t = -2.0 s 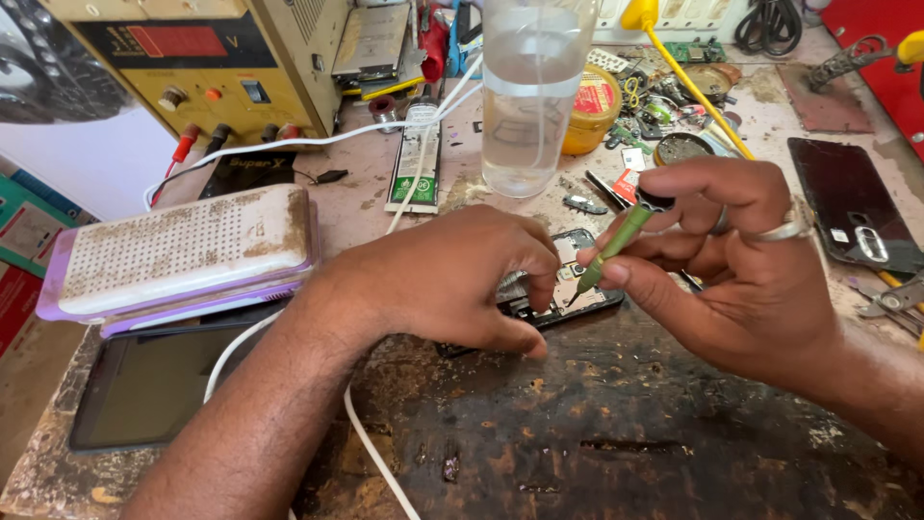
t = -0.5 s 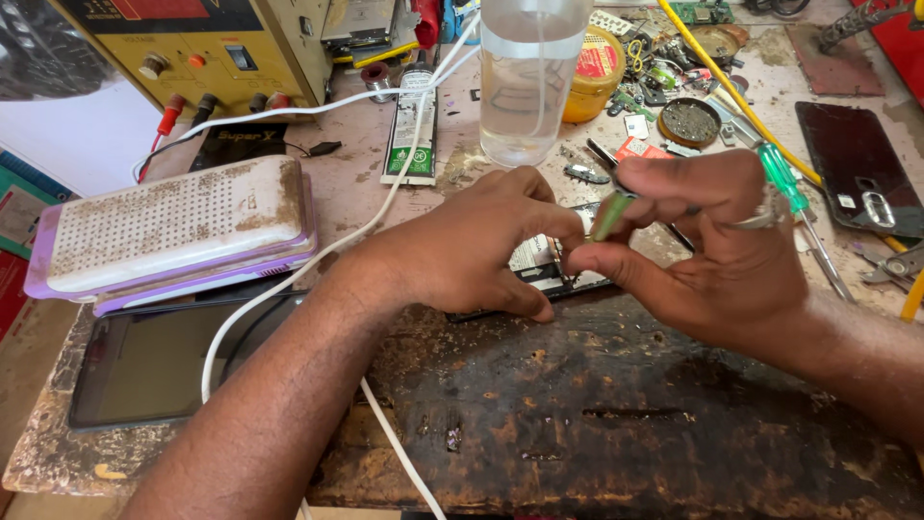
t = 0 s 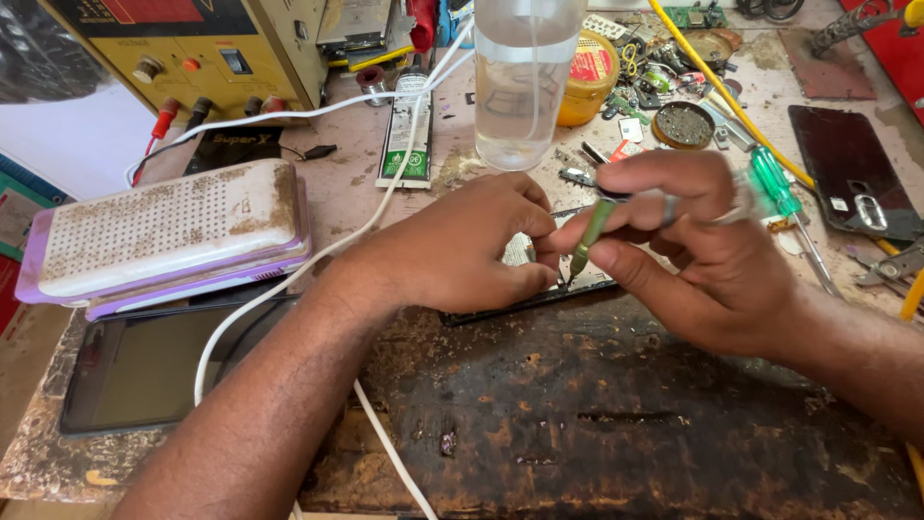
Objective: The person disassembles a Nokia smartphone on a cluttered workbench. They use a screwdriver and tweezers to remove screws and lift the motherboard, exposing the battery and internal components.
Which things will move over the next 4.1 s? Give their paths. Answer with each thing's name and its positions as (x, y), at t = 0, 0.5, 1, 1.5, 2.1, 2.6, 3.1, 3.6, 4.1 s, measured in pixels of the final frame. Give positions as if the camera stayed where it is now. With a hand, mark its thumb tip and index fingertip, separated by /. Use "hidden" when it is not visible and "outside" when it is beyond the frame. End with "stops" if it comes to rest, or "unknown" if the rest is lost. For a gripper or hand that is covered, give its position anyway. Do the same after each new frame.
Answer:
green precision screwdriver: (592, 234) (589, 236) (589, 234) (586, 237) (624, 171) (657, 118) (681, 100) (597, 162) (586, 167)
left hand: (558, 281)/(547, 269) (556, 293)/(567, 267) (547, 292)/(560, 274) (547, 291)/(561, 272) (551, 296)/(535, 222) (587, 211)/(576, 198) (584, 192)/(581, 180) (532, 234)/(539, 225) (535, 245)/(542, 229)
right hand: (604, 263)/(611, 189) (606, 254)/(605, 190) (601, 255)/(607, 175) (599, 274)/(603, 191) (628, 203)/(669, 107) (640, 148)/(714, 30) (656, 136)/(741, 23) (599, 196)/(628, 101) (589, 206)/(610, 106)

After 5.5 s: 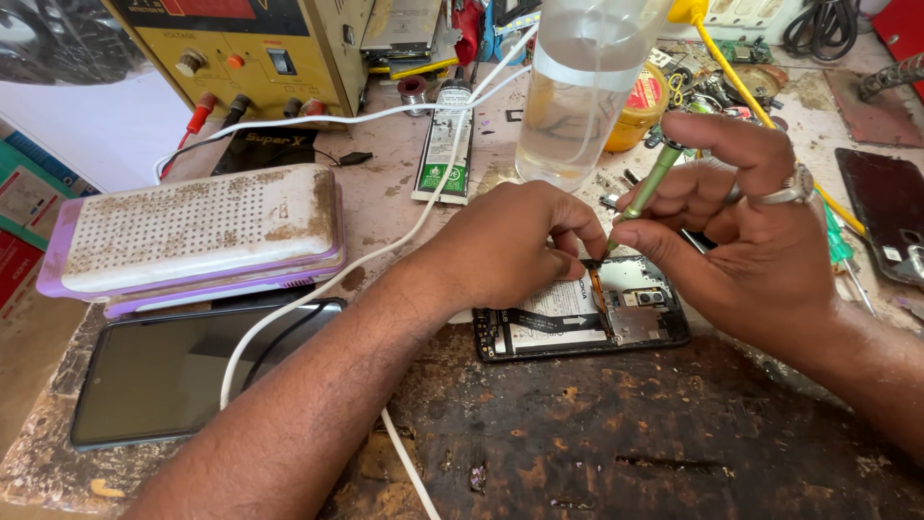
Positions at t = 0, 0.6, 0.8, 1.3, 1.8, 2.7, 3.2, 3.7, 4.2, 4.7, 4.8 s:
green precision screwdriver: (647, 189) (646, 192) (646, 192) (647, 195) (644, 199) (645, 199) (653, 190) (644, 202) (637, 208) (639, 207) (644, 202)
left hand: (577, 275)/(592, 259) (580, 271)/(575, 236) (580, 273)/(575, 238) (581, 274)/(576, 238) (562, 191)/(569, 200) (555, 291)/(543, 264) (561, 288)/(574, 257) (585, 265)/(594, 256) stops
right hand: (633, 241)/(673, 133) (634, 240)/(674, 136) (629, 241)/(678, 137) (624, 242)/(681, 140) (612, 247)/(678, 146) (602, 253)/(682, 148) (617, 235)/(676, 133) (617, 265)/(672, 142) (604, 269)/(664, 149) (611, 267)/(668, 148) (629, 238)/(667, 142)

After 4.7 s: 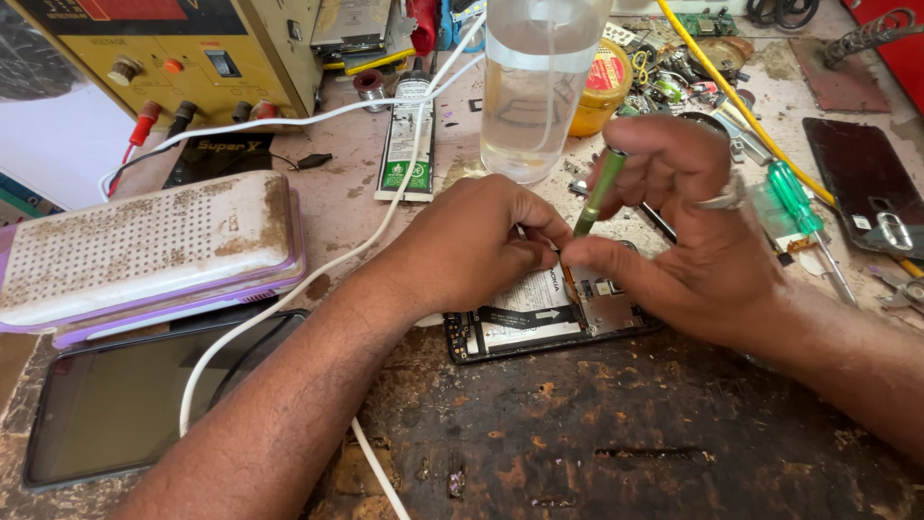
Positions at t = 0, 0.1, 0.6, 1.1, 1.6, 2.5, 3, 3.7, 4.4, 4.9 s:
green precision screwdriver: (596, 196) (600, 191) (613, 180) (681, 109) (701, 98) (686, 162) (696, 166) (695, 168) (698, 172) (683, 169)
left hand: (552, 256)/(561, 253) (554, 259)/(564, 251) (558, 259)/(568, 255) (586, 219)/(582, 211) (571, 226)/(559, 220) (596, 260)/(582, 239) (596, 265)/(582, 244) (597, 263)/(583, 242) (597, 268)/(588, 245) (601, 265)/(597, 244)
right hand: (575, 260)/(619, 134) (591, 229)/(617, 128) (620, 208)/(656, 115) (659, 141)/(750, 39) (668, 141)/(757, 34) (678, 204)/(731, 108) (666, 216)/(747, 118) (668, 218)/(744, 120) (671, 196)/(749, 111) (655, 222)/(718, 122)

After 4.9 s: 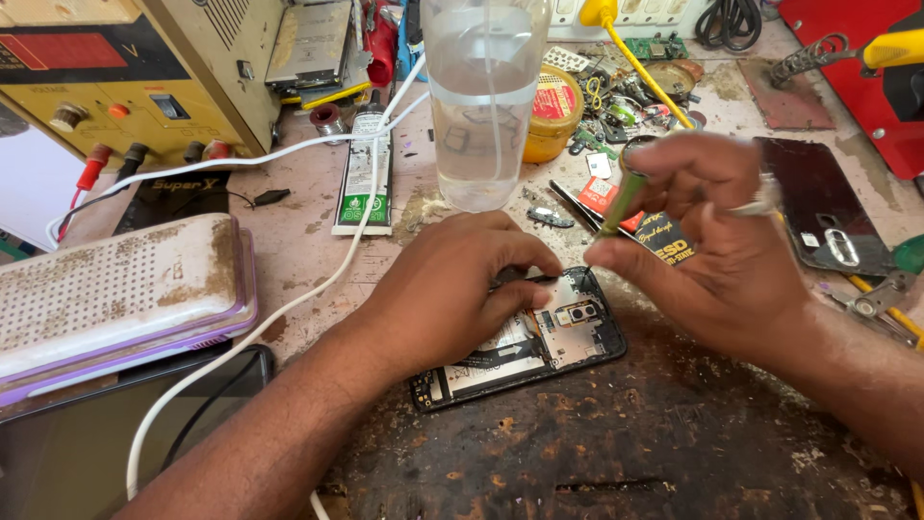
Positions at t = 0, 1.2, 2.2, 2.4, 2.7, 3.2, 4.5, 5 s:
green precision screwdriver: (619, 205) (624, 206) (636, 202) (627, 216) (627, 214) (632, 224) (633, 236) (629, 229)
left hand: (549, 300)/(546, 277) (562, 289)/(566, 275) (567, 276)/(579, 269) (563, 276)/(589, 250) (562, 298)/(590, 230) (561, 299)/(588, 233) (559, 298)/(559, 284) (596, 306)/(569, 284)
right hand: (598, 256)/(647, 161) (622, 260)/(644, 158) (630, 241)/(668, 146) (625, 258)/(653, 159) (625, 255)/(657, 159) (606, 279)/(655, 172) (620, 273)/(658, 188) (618, 266)/(653, 168)

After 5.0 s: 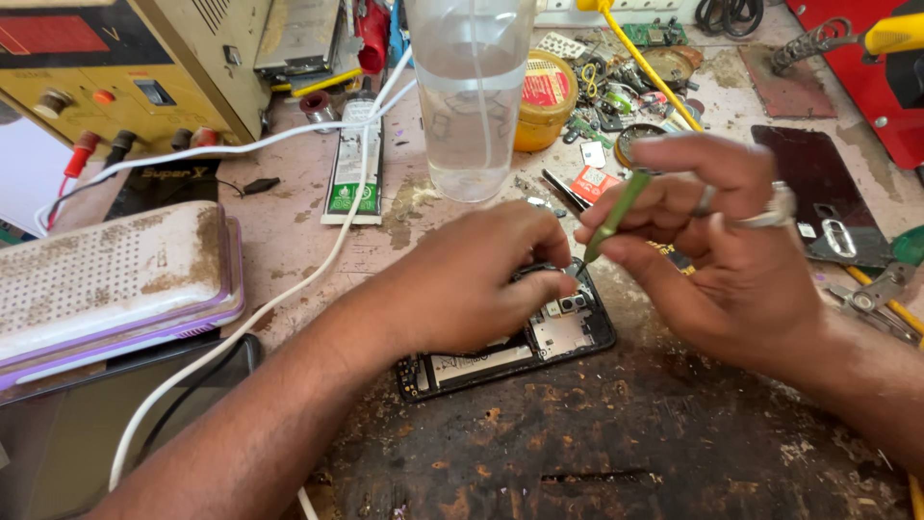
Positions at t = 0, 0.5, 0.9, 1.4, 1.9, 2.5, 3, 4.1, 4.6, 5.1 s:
green precision screwdriver: (615, 217) (622, 237) (614, 245) (614, 266) (603, 252) (614, 257) (600, 272) (622, 240) (641, 178) (620, 189)
opened Nokia smartphone: (505, 334) (530, 312) (529, 313) (528, 312) (501, 322) stops
left hand: (583, 295)/(558, 274) (562, 377)/(544, 264) (562, 386)/(545, 262) (560, 382)/(545, 261) (539, 321)/(542, 252) (545, 334)/(550, 260) (551, 331)/(569, 309) (562, 326)/(573, 304) (542, 238)/(537, 236) (534, 239)/(547, 227)
right hand: (605, 255)/(639, 153) (618, 288)/(654, 176) (609, 302)/(643, 196) (595, 316)/(612, 221) (613, 301)/(625, 207) (600, 301)/(634, 201) (583, 330)/(618, 210) (630, 279)/(674, 180) (624, 206)/(696, 103) (615, 221)/(663, 132)

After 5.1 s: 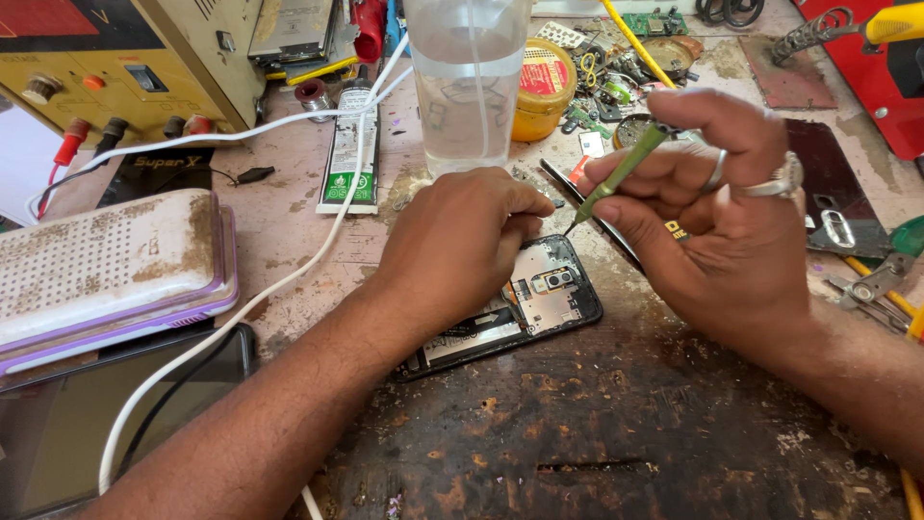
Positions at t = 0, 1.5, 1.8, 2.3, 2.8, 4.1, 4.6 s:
green precision screwdriver: (618, 175) (604, 185) (629, 166) (626, 149) (631, 143) (591, 172) (607, 162)
left hand: (531, 227)/(544, 215) (534, 229)/(539, 213) (527, 424)/(487, 246) (555, 239)/(532, 221) (561, 239)/(551, 210) (549, 265)/(558, 228) (541, 248)/(557, 232)
right hand: (613, 208)/(662, 115) (595, 232)/(628, 115) (609, 216)/(664, 86) (607, 188)/(683, 69) (609, 183)/(686, 71) (574, 233)/(616, 105) (602, 207)/(646, 94)

